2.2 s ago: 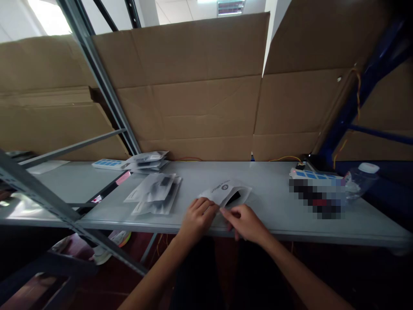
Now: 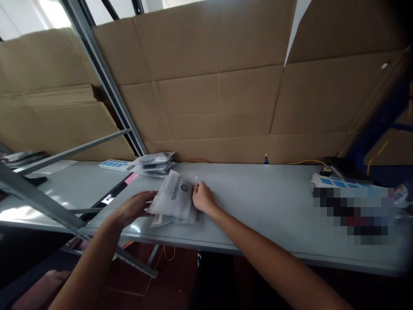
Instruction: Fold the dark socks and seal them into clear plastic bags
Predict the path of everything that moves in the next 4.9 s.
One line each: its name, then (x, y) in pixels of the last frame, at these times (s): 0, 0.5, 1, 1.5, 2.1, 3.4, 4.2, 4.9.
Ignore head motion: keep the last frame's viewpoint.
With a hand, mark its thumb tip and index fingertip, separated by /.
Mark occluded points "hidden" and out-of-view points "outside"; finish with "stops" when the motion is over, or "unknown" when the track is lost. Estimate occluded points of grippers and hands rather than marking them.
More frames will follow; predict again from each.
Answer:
frosted plastic bag with logo, holding a dark sock: (174, 195) (220, 182) (255, 163) (245, 163) (248, 167) (253, 163) (257, 161) (257, 161)
stack of bagged socks: (169, 218) (217, 196) (249, 176) (246, 173) (248, 175) (256, 169) stops
frosted zip bag with white label: (154, 159) (154, 159) (154, 159) (154, 159) (154, 159) (154, 159) (225, 199) (232, 210)
dark navy sock: hidden hidden hidden hidden hidden hidden (224, 191) (231, 204)
left hand: (159, 188)/(157, 195) (220, 173)/(217, 178) (245, 156)/(242, 153) (233, 156)/(235, 161) (246, 163)/(244, 155) (228, 164)/(230, 163) (211, 214)/(230, 205) (234, 177)/(231, 182)
right hand: (193, 186)/(193, 186) (221, 173)/(224, 180) (264, 166)/(264, 173) (260, 163)/(261, 161) (258, 166)/(253, 156) (246, 176)/(245, 158) (248, 170)/(252, 182) (237, 181)/(244, 188)

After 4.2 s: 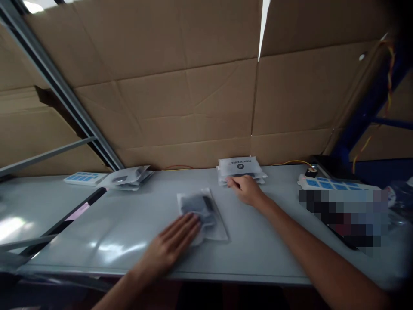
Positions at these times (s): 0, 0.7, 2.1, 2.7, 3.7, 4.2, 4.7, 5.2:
frosted zip bag with white label: (202, 215) (211, 226) (208, 216) (169, 221) (145, 232) stops
dark navy sock: (197, 208) (210, 220) (225, 199) (275, 230) (250, 231) (234, 235) (235, 225) (226, 229)
left hand: (181, 239)/(200, 227) (213, 187)/(211, 193) (206, 178)/(205, 182) (196, 231)/(200, 211) (224, 232)/(229, 206) (182, 244)/(192, 215) (195, 200)/(196, 197) (192, 230)/(184, 230)
right hand: (227, 180)/(233, 192) (216, 193)/(223, 200) (222, 189)/(222, 187) (280, 215)/(292, 221) (262, 240)/(258, 230) (274, 248)/(268, 241) (264, 199)/(262, 198) (244, 232)/(251, 232)

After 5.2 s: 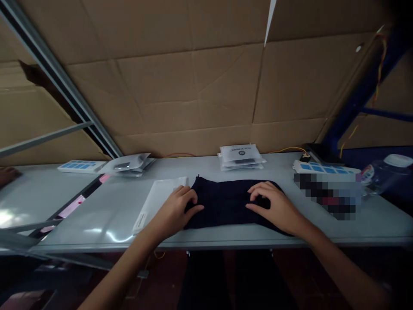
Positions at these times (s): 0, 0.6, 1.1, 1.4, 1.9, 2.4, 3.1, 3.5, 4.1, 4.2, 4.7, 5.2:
frosted zip bag with white label: (159, 201) (159, 201) (159, 201) (159, 201) (159, 201) (159, 201) (159, 201) (159, 201) (159, 201) (159, 201) (171, 205) (199, 197)
dark navy sock: (232, 203) (238, 218) (239, 202) (240, 199) (241, 210) (242, 210) (269, 210) (257, 208) (263, 204) (266, 210) (259, 228) (280, 220)
left hand: (201, 205)/(194, 206) (181, 249)/(195, 249) (201, 188)/(201, 177) (202, 180)/(199, 179) (189, 207)/(189, 199) unknown
right hand: (249, 205)/(254, 204) (278, 245)/(260, 241) (261, 185)/(258, 180) (269, 179)/(269, 180) (295, 207)/(291, 206) (298, 205)/(294, 204) (300, 205)/(295, 205) (302, 205)/(298, 204) (300, 207)/(296, 203) (291, 212)/(286, 203) (258, 270)/(252, 217) (282, 220)/(276, 202)

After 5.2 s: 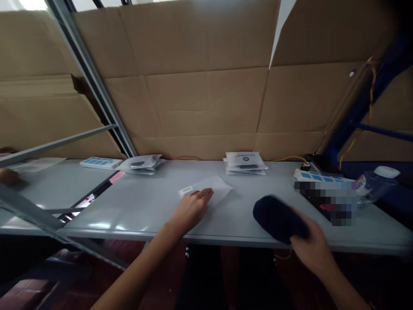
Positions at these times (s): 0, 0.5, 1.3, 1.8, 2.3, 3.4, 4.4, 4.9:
frosted zip bag with white label: (208, 192) (211, 188) (210, 194) (209, 200) (212, 200) (210, 202) (214, 191) (243, 157)
dark navy sock: (279, 219) (218, 213) (213, 204) (213, 202) (214, 199) (212, 196) (217, 191) (245, 157)
left hand: (204, 203)/(214, 194) (207, 206)/(224, 188) (198, 218)/(212, 197) (192, 230)/(203, 222) (217, 227)/(223, 226) (223, 225)/(228, 230) (200, 186)/(192, 177) (233, 159)/(236, 156)
right hand: (280, 218)/(276, 203) (227, 209)/(211, 200) (222, 203)/(211, 198) (230, 211)/(218, 210) (219, 220)/(222, 235) (221, 175)/(221, 179) (230, 185)/(234, 192) (259, 152)/(257, 156)

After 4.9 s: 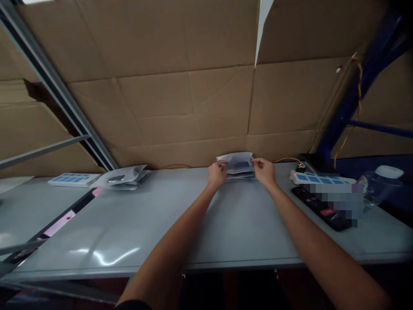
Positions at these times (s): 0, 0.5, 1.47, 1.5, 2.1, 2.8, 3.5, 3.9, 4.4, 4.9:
frosted zip bag with white label: (121, 177) (122, 176) (217, 200) (216, 200) (209, 214) (208, 205) (210, 207) (217, 213) (167, 231) (150, 240)
dark navy sock: hidden hidden (215, 197) (214, 198) (206, 213) (206, 208) (207, 210) (217, 220) (251, 203) (258, 211)
left hand: (225, 165)/(228, 162) (147, 182)/(151, 174) (214, 200)/(217, 202) (212, 202)/(215, 203) (219, 180)/(213, 189) (211, 174)/(207, 183) (210, 176)/(207, 185) (219, 179)/(218, 187) (182, 189)/(182, 191) (257, 230)/(257, 216)
right hand: (252, 157)/(250, 161) (256, 157)/(254, 157) (225, 180)/(230, 187) (225, 180)/(230, 187) (219, 182)/(224, 193) (215, 194)/(226, 208) (218, 197)/(218, 200) (215, 207)/(222, 207) (252, 194)/(252, 199) (256, 206)/(261, 209)

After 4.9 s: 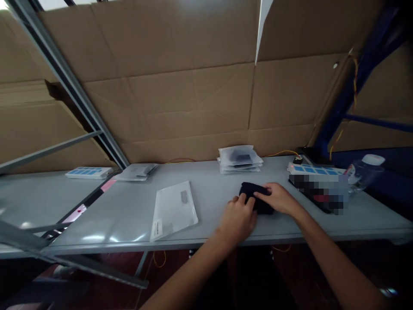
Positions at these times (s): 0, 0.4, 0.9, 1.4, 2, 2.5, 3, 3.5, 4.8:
dark navy sock: (257, 197) (265, 198) (265, 198) (243, 206) (241, 205) (244, 207) (241, 203) (238, 198) (241, 201)
left hand: (255, 213)/(256, 201) (246, 206)/(255, 191) (247, 210)/(245, 187) (222, 200)/(220, 196) (205, 202)/(202, 185) (208, 209)/(210, 212) (202, 181)/(204, 182) (201, 214)/(204, 214) (205, 182)/(200, 182)
right hand: (256, 193)/(260, 196) (276, 195)/(284, 196) (270, 191)/(277, 191) (243, 198)/(237, 202) (273, 207)/(269, 202) (277, 210)/(274, 209) (264, 178)/(260, 178) (261, 212)/(263, 210) (257, 178)/(261, 180)

